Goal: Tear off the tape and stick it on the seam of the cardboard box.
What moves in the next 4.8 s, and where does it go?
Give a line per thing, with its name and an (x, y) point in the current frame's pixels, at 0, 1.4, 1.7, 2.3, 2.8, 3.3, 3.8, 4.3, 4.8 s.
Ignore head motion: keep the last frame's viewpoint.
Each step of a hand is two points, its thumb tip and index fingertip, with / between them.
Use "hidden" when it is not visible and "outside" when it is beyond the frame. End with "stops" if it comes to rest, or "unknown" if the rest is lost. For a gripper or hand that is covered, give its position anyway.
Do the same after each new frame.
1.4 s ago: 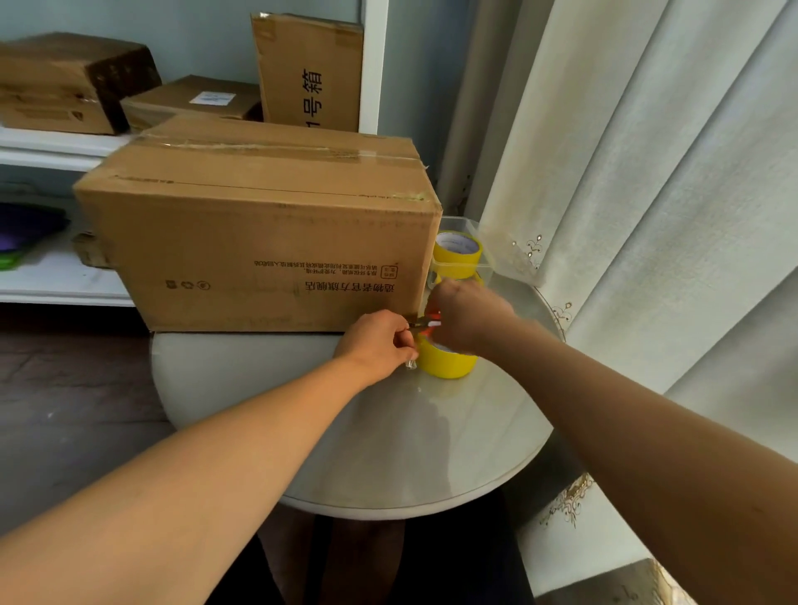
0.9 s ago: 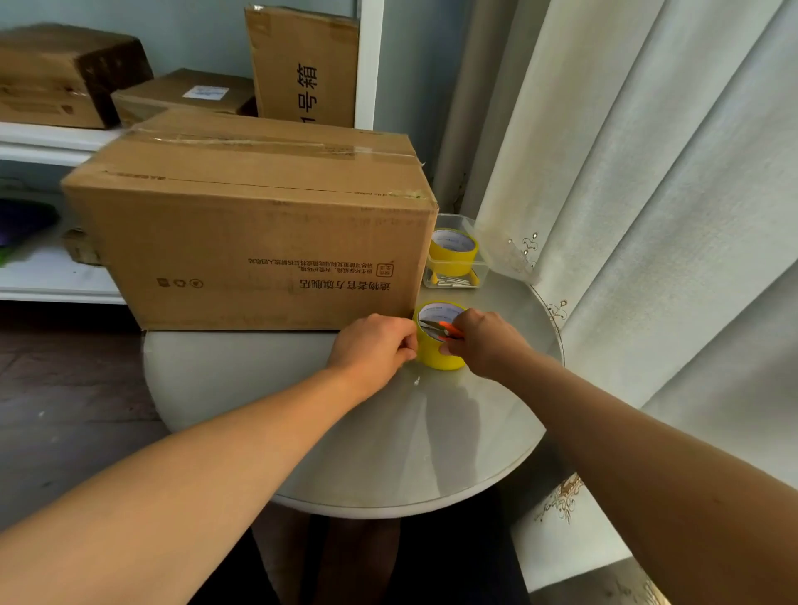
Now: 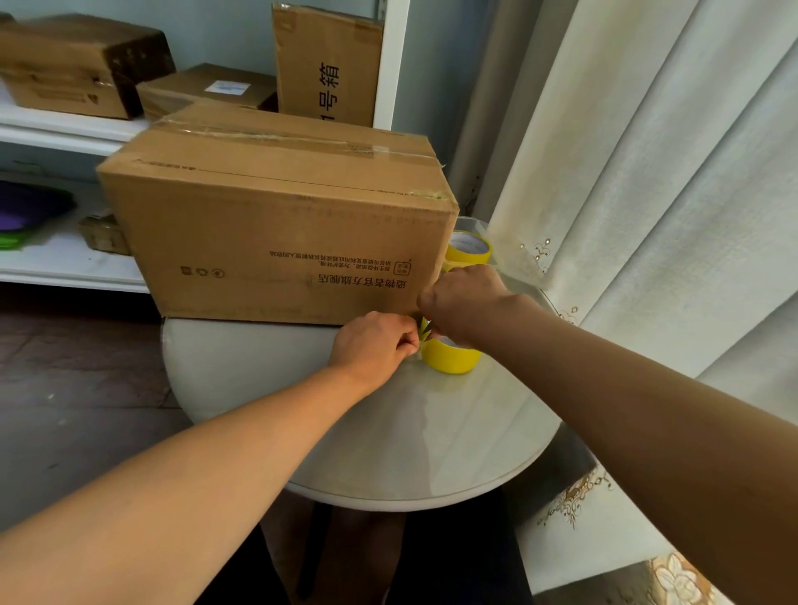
orange and black snips: (431, 331) (425, 378) stops
strip of clear tape: (418, 346) (388, 308) (370, 273) (295, 156) (302, 156) (182, 149) (198, 173) (212, 178) (228, 180)
left hand: (417, 338)/(417, 341) (388, 303)/(393, 300) (374, 267)/(372, 262) (279, 170)/(271, 143) (139, 142)/(163, 158) (132, 131)/(169, 126) (173, 170)/(185, 161) (182, 178)/(195, 167) (191, 183)/(211, 154)
right hand: (431, 316)/(425, 292) (416, 329)/(420, 313) (365, 246)/(380, 255) (315, 127)/(317, 137) (331, 148)/(336, 158) (190, 143)/(221, 144) (194, 165)/(230, 155) (230, 162)/(267, 163) (266, 159)/(287, 157)

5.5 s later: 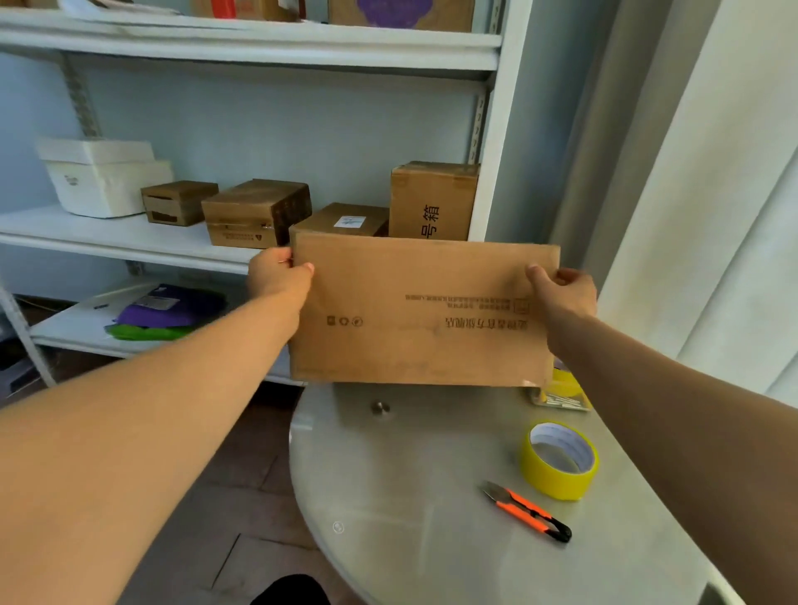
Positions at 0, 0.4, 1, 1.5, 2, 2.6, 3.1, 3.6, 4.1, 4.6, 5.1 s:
large cardboard box: (424, 312) (418, 296) (420, 329) (418, 296) (420, 282) (424, 298) (420, 319) (401, 322) stops
orange and black snips: (526, 513) (526, 513) (526, 513) (526, 513) (526, 513) (526, 513) (526, 513) (526, 513) (529, 516) (598, 421) (637, 310)
yellow tape roll: (559, 460) (559, 460) (559, 460) (559, 460) (559, 460) (559, 460) (559, 460) (559, 460) (559, 460) (553, 459) (584, 354)
left hand: (310, 263)/(299, 247) (299, 233)/(274, 195) (299, 290)/(279, 297) (316, 285)/(293, 276) (318, 266)/(304, 260) (321, 264)/(305, 249) (335, 271)/(329, 269) (482, 314)/(493, 301) (482, 410)/(502, 418) (544, 488)/(548, 464) (593, 359)/(580, 343)
right hand: (534, 260)/(555, 269) (549, 250)/(567, 218) (585, 320)/(552, 336) (524, 310)/(530, 299) (524, 292)/(535, 284) (516, 283)/(536, 267) (509, 289)/(528, 284) (524, 338)/(528, 352) (518, 521)/(511, 464) (571, 401)/(599, 402) (630, 302)/(640, 313)

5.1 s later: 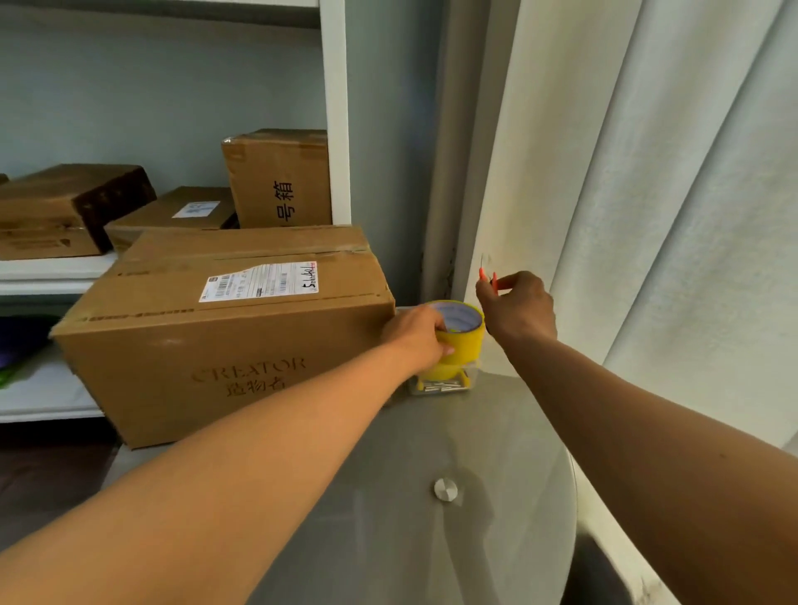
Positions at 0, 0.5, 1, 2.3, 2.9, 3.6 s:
orange and black snips: (489, 282) (458, 301) (460, 317) (446, 341) (446, 341) hidden
yellow tape roll: (454, 333) (435, 307) (434, 316) stops
clear plastic container lid: hidden hidden hidden (487, 336) (442, 287) (436, 311)
left hand: (454, 342)/(443, 324) (439, 313)/(428, 299) (430, 309)/(421, 299) (440, 333)/(425, 296) (413, 295)/(405, 303) (415, 305)/(411, 289)
right hand: (482, 274)/(496, 284) (453, 300)/(461, 312) (458, 301)/(460, 326) (496, 360)/(509, 361) (447, 284)/(443, 285) (436, 323)/(440, 310)

